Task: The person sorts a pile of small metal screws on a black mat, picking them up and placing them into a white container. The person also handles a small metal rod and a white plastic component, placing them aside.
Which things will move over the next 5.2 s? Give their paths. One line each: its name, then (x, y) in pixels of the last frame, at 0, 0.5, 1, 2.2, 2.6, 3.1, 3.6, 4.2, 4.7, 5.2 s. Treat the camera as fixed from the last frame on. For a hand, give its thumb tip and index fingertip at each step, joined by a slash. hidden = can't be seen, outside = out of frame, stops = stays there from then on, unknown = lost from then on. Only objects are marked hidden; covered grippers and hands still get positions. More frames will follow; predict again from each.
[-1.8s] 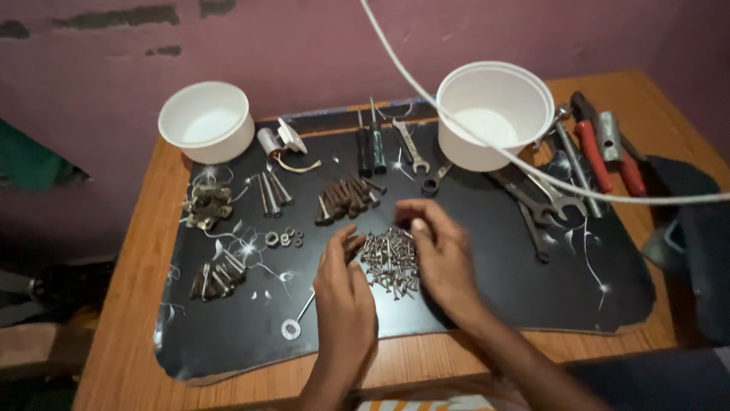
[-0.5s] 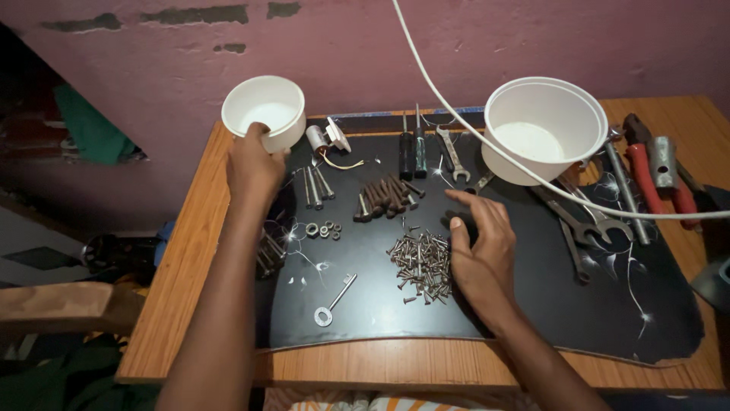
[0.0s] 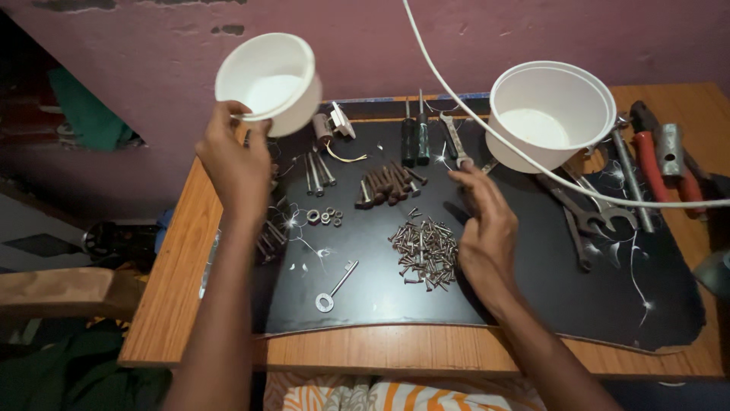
shallow white plastic bowl: (269, 85) (438, 191) (560, 211) (538, 210) stops
thin metal bolt: hidden hidden hidden hidden (409, 250) (409, 250) (409, 250) (409, 250) (400, 239) (390, 218)
left hand: (265, 118)/(247, 110) (403, 240)/(395, 201) (397, 255)/(398, 222) (423, 259)/(432, 213) (392, 248)/(397, 207) (448, 307)/(384, 215) (424, 271)/(358, 203) (399, 260)/(392, 251) (401, 248)/(396, 237) (383, 226)/(384, 214)
right hand: (479, 217)/(446, 172) (440, 257)/(442, 247) (533, 262)/(528, 247) (475, 288)/(479, 271) (448, 286)/(452, 272) (443, 246)/(436, 216) (428, 241)/(409, 214) (422, 247)/(417, 233) (423, 234)/(419, 231) (401, 218)/(405, 225)

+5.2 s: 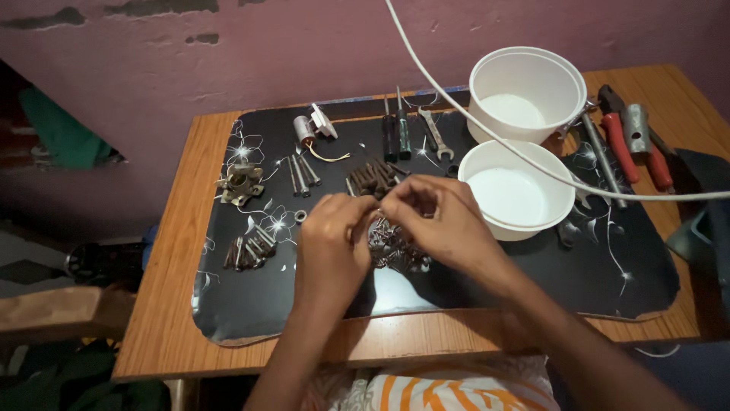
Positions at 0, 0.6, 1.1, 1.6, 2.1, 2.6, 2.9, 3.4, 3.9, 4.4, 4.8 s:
thin metal bolt: (378, 210) (375, 210) (371, 211) (362, 219) (362, 221) (353, 212) (343, 186) (340, 183) (335, 186) (339, 191) (333, 186)
left hand: (370, 215)/(370, 203) (371, 218)/(369, 207) (362, 217)/(362, 204) (354, 225)/(350, 214) (348, 225)/(346, 215) (342, 216)/(341, 207) (333, 189)/(334, 180) (329, 185)/(331, 177) (323, 189)/(326, 179) (326, 194)/(328, 188) (315, 189)/(317, 184)
right hand: (387, 207)/(391, 213) (387, 201)/(386, 206) (377, 218)/(378, 210) (375, 200)/(367, 216) (365, 226)/(367, 208) (357, 197)/(364, 226) (341, 174)/(350, 198) (341, 173)/(349, 193) (345, 188)/(343, 176) (333, 181)/(338, 197) (341, 187)/(337, 180)

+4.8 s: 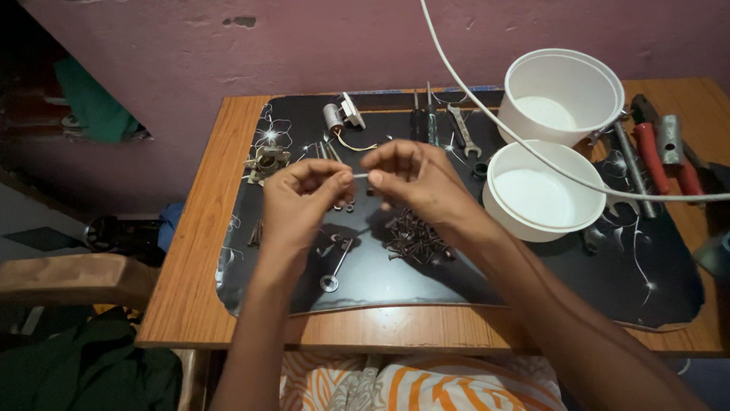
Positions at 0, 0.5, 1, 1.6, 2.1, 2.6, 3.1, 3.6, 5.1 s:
thin metal bolt: (359, 176) (361, 184) (351, 185) (344, 188) (335, 199) (322, 199) (326, 196) (261, 202) (325, 215)
left hand: (345, 176)/(348, 170) (347, 177)/(350, 175) (341, 179)/(343, 175) (325, 184)/(329, 184) (316, 195)/(321, 195) (301, 197)/(307, 195) (304, 196)/(309, 196) (234, 207)/(239, 204) (309, 217)/(305, 198)
right hand: (372, 175)/(367, 168) (368, 165)/(362, 190) (359, 181)/(365, 197) (350, 170)/(360, 200) (335, 185)/(345, 202) (326, 203)/(332, 188) (334, 183)/(333, 192) (340, 200)/(343, 194) (331, 211)/(322, 202)

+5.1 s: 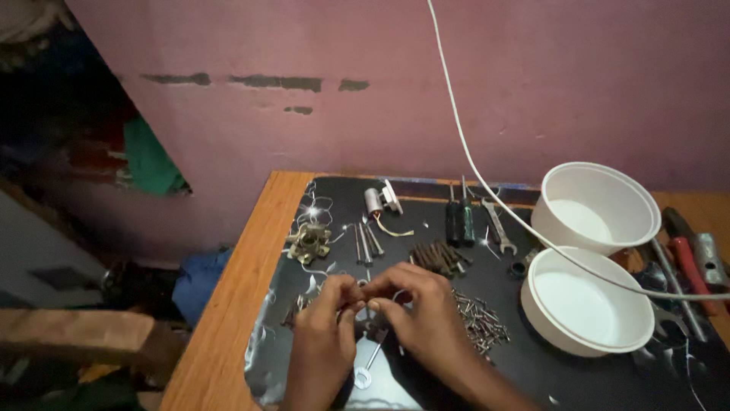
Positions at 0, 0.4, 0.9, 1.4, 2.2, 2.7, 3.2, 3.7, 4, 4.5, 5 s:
thin metal bolt: (364, 301) (384, 244) (387, 239) stops
left hand: (353, 306)/(353, 287) (341, 276)/(350, 259) (346, 275)/(358, 254) (301, 278)/(309, 262) (433, 347)/(443, 333) (461, 360)/(463, 338) (477, 355)/(478, 329) (486, 371)/(479, 357) (484, 367)/(484, 359) (480, 366)/(483, 358) (485, 371)/(488, 354)
right hand: (376, 304)/(368, 293) (388, 246)/(384, 237) (375, 247)/(374, 236) (435, 251)/(425, 240) (561, 354)/(548, 334) (547, 385)/(527, 342) (518, 358)/(515, 343) (512, 377)/(515, 363) (529, 374)/(524, 353) (542, 367)/(536, 357) (531, 364)/(531, 360)

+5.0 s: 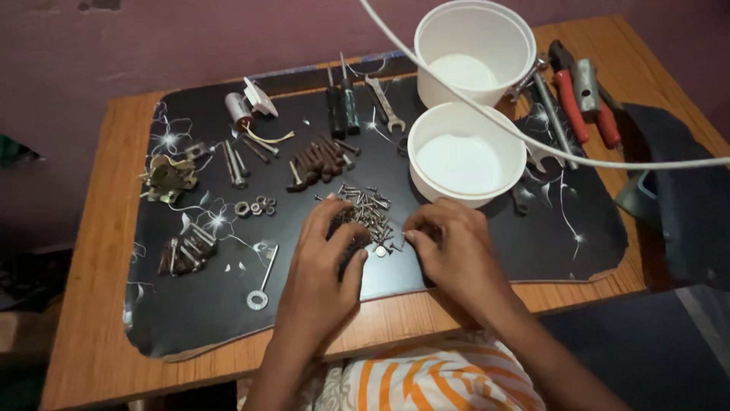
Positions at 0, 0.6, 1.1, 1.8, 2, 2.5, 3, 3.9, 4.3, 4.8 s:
small handful of screws: hidden hidden hidden hidden (424, 216) (415, 222) (405, 228) (471, 128) (419, 162) (419, 162)
left hand: (363, 252)/(362, 236) (360, 251)/(358, 229) (362, 256)/(360, 240) (341, 262)/(341, 254) (330, 268)/(331, 259) (379, 251)/(382, 240) (382, 220)/(380, 206) (335, 207)/(326, 176) stops
right hand: (410, 232)/(410, 228) (399, 255)/(399, 244) (413, 228)/(404, 224) (390, 233)/(393, 225) (428, 196)/(422, 210) (393, 230)/(394, 218) (420, 201)/(404, 204) (495, 88)/(464, 77) (460, 105)/(457, 70) (384, 216)/(373, 201)

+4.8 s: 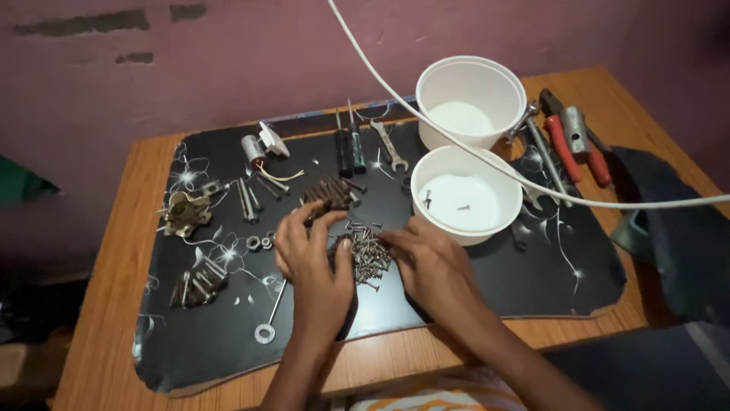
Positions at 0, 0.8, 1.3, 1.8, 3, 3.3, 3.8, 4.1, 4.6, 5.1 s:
left hand: (346, 243)/(343, 214) (338, 246)/(340, 223) (336, 248)/(341, 225) (340, 248)/(345, 226) (341, 252)/(348, 233) (341, 252)/(348, 231) (341, 251)/(349, 232) (338, 252)/(350, 231) (360, 241)/(356, 223) (347, 224)/(349, 216)
right hand: (394, 252)/(384, 237) (386, 237)/(390, 237) (396, 241)/(392, 236) (388, 254)/(393, 251) (388, 241)/(388, 239) (397, 251)/(389, 243) (394, 251)/(381, 240) (387, 248)/(378, 236) (373, 238)/(367, 228) (361, 234)/(361, 223)

